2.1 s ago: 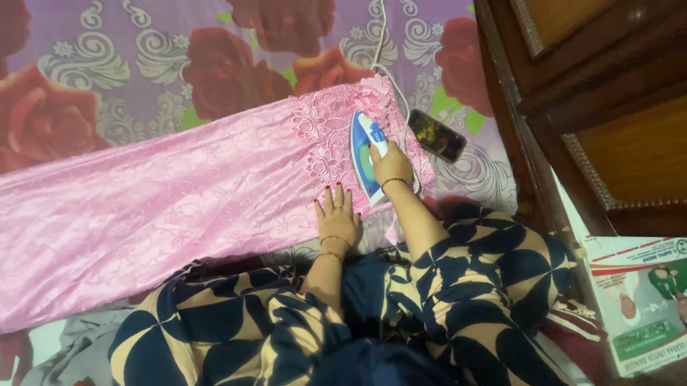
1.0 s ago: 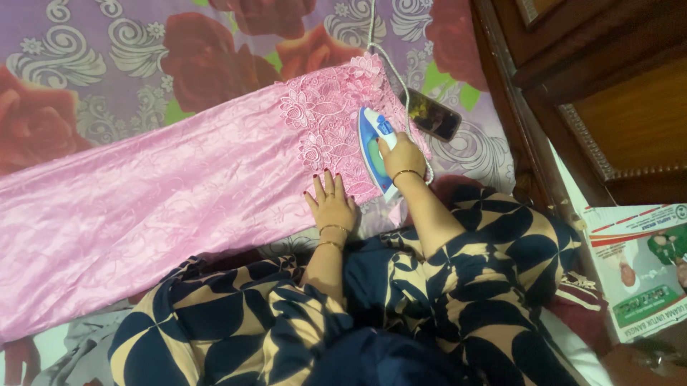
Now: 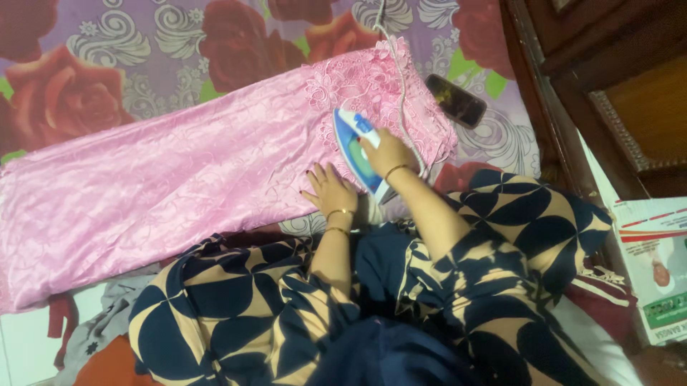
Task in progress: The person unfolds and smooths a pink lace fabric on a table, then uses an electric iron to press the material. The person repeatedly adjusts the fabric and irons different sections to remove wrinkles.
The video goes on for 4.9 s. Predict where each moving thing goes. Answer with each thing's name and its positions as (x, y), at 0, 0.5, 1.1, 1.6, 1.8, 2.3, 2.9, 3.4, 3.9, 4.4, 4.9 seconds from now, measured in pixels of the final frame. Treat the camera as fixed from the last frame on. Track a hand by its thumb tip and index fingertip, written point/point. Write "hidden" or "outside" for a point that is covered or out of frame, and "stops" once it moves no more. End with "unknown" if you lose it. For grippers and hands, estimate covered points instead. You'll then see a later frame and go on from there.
blue and white electric iron: (361, 153) (357, 152) (356, 152) (363, 158) (373, 162) (394, 154) (390, 154) (390, 151) (395, 159) (411, 147) (406, 146)
left hand: (345, 182)/(328, 162) (355, 190)/(334, 166) (350, 189)/(337, 164) (340, 190)/(332, 168) (341, 190)/(332, 168) (343, 188)/(330, 168) (361, 196)/(352, 172) (360, 200)/(351, 174) (375, 202)/(368, 173) (375, 204)/(368, 174) (364, 197)/(350, 174)
right hand: (363, 140)/(378, 138) (357, 146)/(373, 147) (355, 147)/(371, 146) (364, 155)/(382, 150) (377, 156)/(392, 149) (395, 149)/(410, 145) (391, 149)/(409, 149) (391, 143)/(408, 143) (398, 149)/(415, 144) (413, 137)/(428, 138) (405, 133)/(418, 134)

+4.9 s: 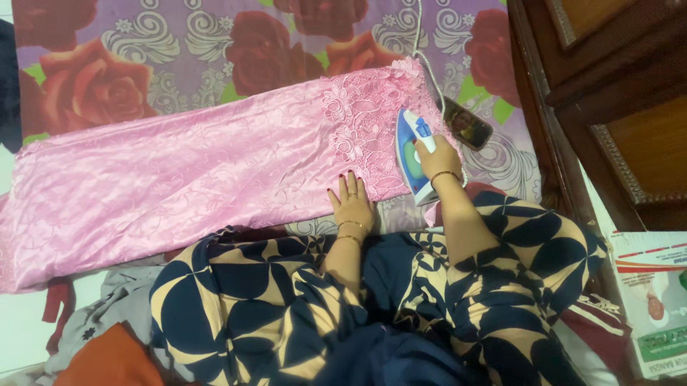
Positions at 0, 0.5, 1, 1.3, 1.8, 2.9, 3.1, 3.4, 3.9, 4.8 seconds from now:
blue and white electric iron: (415, 154) (422, 153) (392, 150) (385, 141) (381, 125) (350, 116) (351, 119) (353, 119) (323, 143) (314, 130)
left hand: (371, 201)/(359, 178) (372, 200)/(358, 176) (373, 200)/(358, 175) (374, 202)/(359, 175) (373, 207)/(360, 176) (354, 194)/(352, 185) (353, 194)/(351, 185) (337, 187)/(338, 182) (252, 198)/(236, 223) (251, 199)/(249, 211)
right hand: (416, 142)/(427, 144) (422, 138)/(435, 140) (396, 138)/(406, 138) (389, 131)/(399, 132) (384, 116)/(394, 117) (352, 107)/(364, 107) (351, 109)/(363, 108) (354, 107)/(360, 106) (326, 132)/(335, 128) (314, 121)/(322, 115)

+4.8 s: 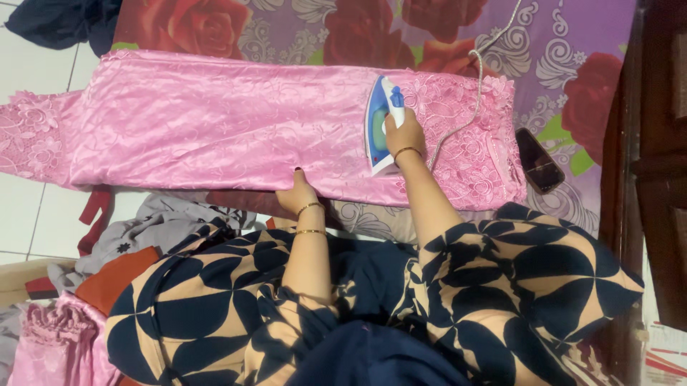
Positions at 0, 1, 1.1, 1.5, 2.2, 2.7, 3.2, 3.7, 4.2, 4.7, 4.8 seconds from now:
blue and white electric iron: (384, 124) (387, 128) (387, 126) (381, 114) (383, 113) (380, 173) (369, 187) (357, 176) (348, 183) (349, 181) (344, 185)
pink satin lace fabric: (290, 129) (285, 126) (285, 126) (285, 126) (285, 126) (285, 126) (285, 126) (284, 128) (283, 124) (279, 129) (273, 128)
left hand: (299, 170)/(292, 181) (350, 181)/(337, 157) (350, 181)/(337, 157) (350, 177)/(337, 157) (340, 167)/(332, 156) (265, 143)/(259, 133) outside/(216, 12) (240, 170)/(251, 178) (190, 153)/(191, 157) (150, 185)/(147, 195) (186, 188)/(189, 198)
right hand: (389, 116)/(398, 112) (390, 121)/(404, 116) (391, 117)/(405, 112) (386, 104)/(397, 95) (388, 96)/(390, 101) (390, 176)/(392, 161) (369, 192)/(385, 179) (359, 183)/(373, 169) (353, 193)/(358, 171) (353, 188)/(371, 178) (351, 195)/(361, 177)

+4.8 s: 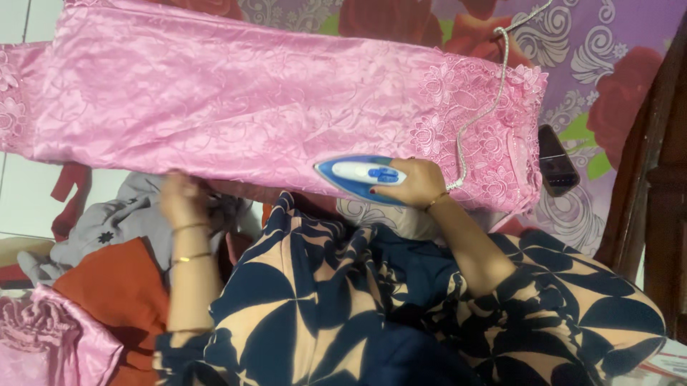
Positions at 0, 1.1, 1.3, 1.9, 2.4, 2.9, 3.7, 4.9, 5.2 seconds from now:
blue and white electric iron: (365, 179) (362, 178) (359, 180) (363, 182) (358, 179) (352, 178) (356, 182) (343, 158) (347, 163)
left hand: (176, 167)/(180, 177) (257, 160)/(253, 167) (236, 162)/(236, 187) (277, 146)/(277, 123) (277, 144)/(279, 122) (270, 143)/(272, 121) (269, 142)/(271, 119) (249, 139)/(249, 116) (248, 139)/(248, 115)
right hand: (373, 191)/(383, 169) (361, 191)/(378, 174) (362, 193)/(380, 175) (363, 189)/(381, 176) (359, 193)/(372, 172) (356, 192)/(372, 173) (354, 203)/(368, 180) (340, 165)/(363, 154) (345, 169)/(367, 156)

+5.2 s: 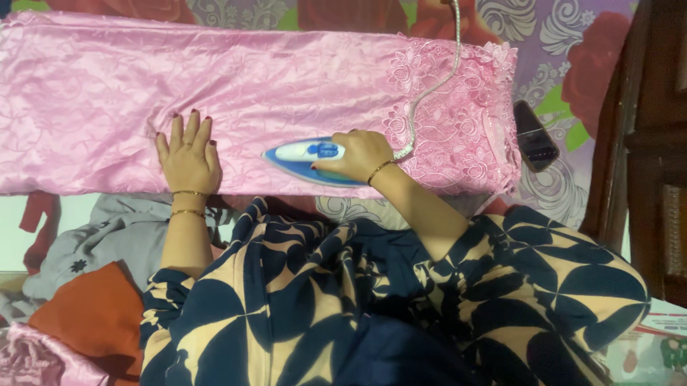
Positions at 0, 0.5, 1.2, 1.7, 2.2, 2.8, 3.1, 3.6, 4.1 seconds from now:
blue and white electric iron: (317, 160) (319, 156) (318, 152) (319, 147) (324, 140) (318, 130) (318, 119) (322, 97) (332, 65)
left hand: (211, 145)/(208, 120) (250, 148)/(244, 124) stops
right hand: (315, 167)/(337, 150) (318, 162)/(341, 147) (317, 155)/(337, 140) (316, 150)/(341, 136) (325, 143)/(339, 121) (318, 132)/(335, 117) (319, 119)/(337, 102) (320, 101)/(343, 83) (332, 68)/(357, 54)

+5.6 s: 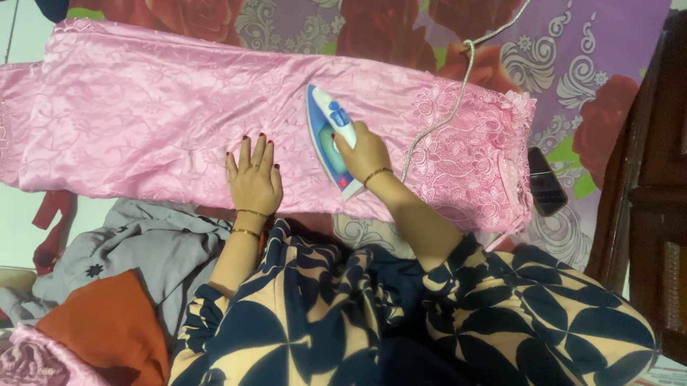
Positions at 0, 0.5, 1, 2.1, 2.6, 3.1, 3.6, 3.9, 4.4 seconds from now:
blue and white electric iron: (334, 139) (366, 120) (402, 116) (383, 183) (400, 164) (406, 141) (410, 120) (405, 124) (387, 125)
right hand: (336, 137)/(349, 134) (367, 115)/(382, 115) (407, 108)/(416, 114) (386, 181)/(402, 176) (406, 157)/(420, 161) (412, 131)/(427, 140) (418, 107)/(430, 116) (410, 113)/(420, 122) (392, 114)/(402, 124)

